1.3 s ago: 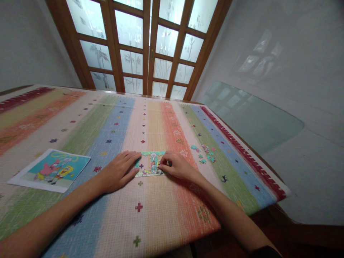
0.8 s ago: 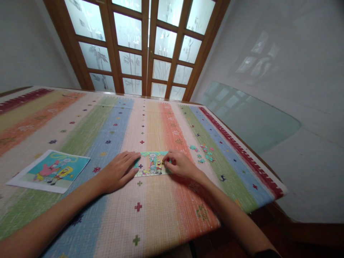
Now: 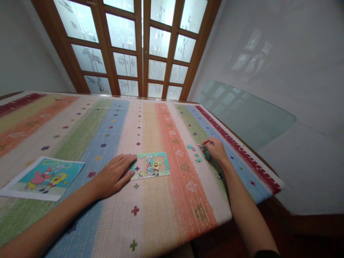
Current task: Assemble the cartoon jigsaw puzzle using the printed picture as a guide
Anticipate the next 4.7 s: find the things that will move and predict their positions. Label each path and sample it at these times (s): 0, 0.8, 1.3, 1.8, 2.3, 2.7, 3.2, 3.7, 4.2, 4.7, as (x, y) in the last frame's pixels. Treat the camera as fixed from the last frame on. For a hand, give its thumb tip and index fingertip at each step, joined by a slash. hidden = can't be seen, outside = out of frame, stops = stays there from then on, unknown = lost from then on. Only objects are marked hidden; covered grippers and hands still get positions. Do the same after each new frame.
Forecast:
yellow and teal puzzle piece: (197, 160) (197, 160) (197, 160) (198, 160) (189, 157) (160, 164) stops
right hand: (206, 145)/(202, 146) (199, 146)/(199, 147) (200, 152)/(200, 153) (198, 162)/(196, 160) (189, 160)/(187, 159) (160, 167)/(157, 166) (159, 167)/(158, 169) (158, 170)/(159, 171) (176, 154)/(175, 156) (195, 156)/(193, 156)

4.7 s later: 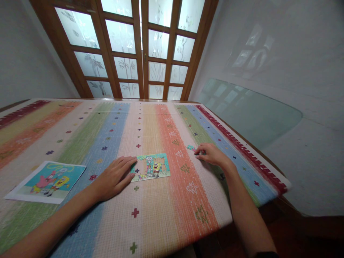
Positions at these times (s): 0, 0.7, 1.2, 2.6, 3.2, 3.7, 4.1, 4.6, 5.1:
teal puzzle piece: (197, 154) (182, 154) (164, 169) stops
right hand: (196, 157)/(195, 157) (181, 154)/(183, 153) (164, 170)/(167, 170) (168, 170)/(166, 172) (188, 152)/(183, 152) (209, 148)/(207, 148) (212, 150)/(210, 150) (208, 147)/(209, 147) (203, 151)/(203, 151)

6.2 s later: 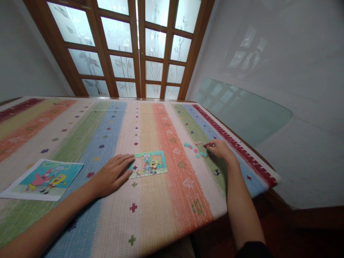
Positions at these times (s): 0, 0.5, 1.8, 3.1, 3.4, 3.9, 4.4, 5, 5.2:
teal puzzle piece with yellow marking: (205, 154) (205, 154) (187, 154) (160, 161) stops
pink puzzle piece: (196, 145) (196, 145) (196, 145) (196, 145) (196, 145) (196, 145) (197, 148) (149, 164) (141, 168)
right hand: (208, 148)/(203, 148) (212, 147)/(207, 146) (186, 156)/(187, 155) (161, 162)/(160, 163) (172, 150)/(171, 151) (205, 146)/(205, 147) (196, 151)/(200, 150) (150, 166)/(150, 165) (142, 170)/(142, 170)

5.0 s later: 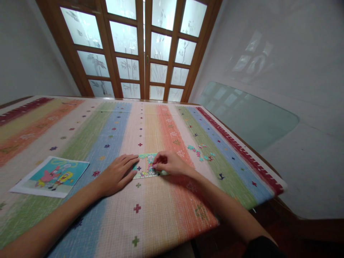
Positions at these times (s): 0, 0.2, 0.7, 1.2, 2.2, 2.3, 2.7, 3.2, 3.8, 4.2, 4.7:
pink puzzle piece: (153, 166) (145, 169) stops
right hand: (154, 167)/(154, 166) (146, 171)/(146, 171) (148, 170)/(144, 171) (146, 171)/(144, 170) (147, 169)/(146, 170) (147, 169)/(146, 170) (150, 168)/(146, 171) (152, 169)/(146, 172) (210, 135)/(202, 135) (203, 153)/(202, 153) (197, 156)/(197, 156)

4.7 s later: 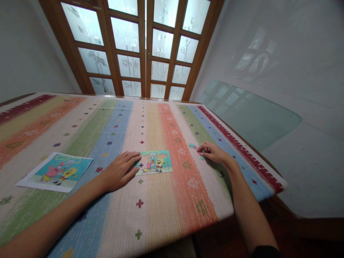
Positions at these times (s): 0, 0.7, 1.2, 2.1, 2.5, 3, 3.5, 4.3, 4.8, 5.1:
pink puzzle piece: (200, 153) (175, 153) (147, 164) (147, 165) stops
pink and teal puzzle piece: (204, 144) (204, 144) (204, 144) (204, 144) (204, 144) (204, 144) (204, 144) (203, 145) (180, 149) (159, 157)
right hand: (198, 154)/(199, 154) (173, 154)/(173, 154) (145, 166)/(146, 165) (149, 162)/(146, 163) (154, 165)/(145, 170) (192, 140)/(184, 141) (213, 140)/(208, 140) (202, 146)/(202, 146) (181, 148)/(179, 149) (160, 158)/(157, 158)

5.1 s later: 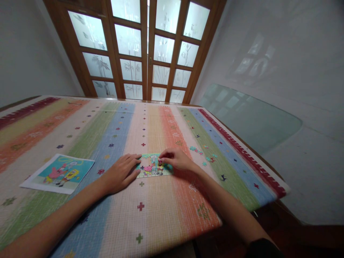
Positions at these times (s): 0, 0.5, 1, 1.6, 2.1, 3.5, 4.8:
pink and teal puzzle piece: (160, 160) (149, 163) (148, 164) (149, 165) (150, 165) (150, 165) hidden
light turquoise puzzle piece: (196, 150) (196, 150) (196, 150) (196, 150) (196, 150) (179, 154) (155, 165)
right hand: (161, 161)/(158, 161) (150, 162)/(147, 165) (149, 164)/(148, 164) (154, 165)/(150, 169) (178, 159)/(174, 160) (180, 153)/(177, 152) (155, 167)/(155, 165)

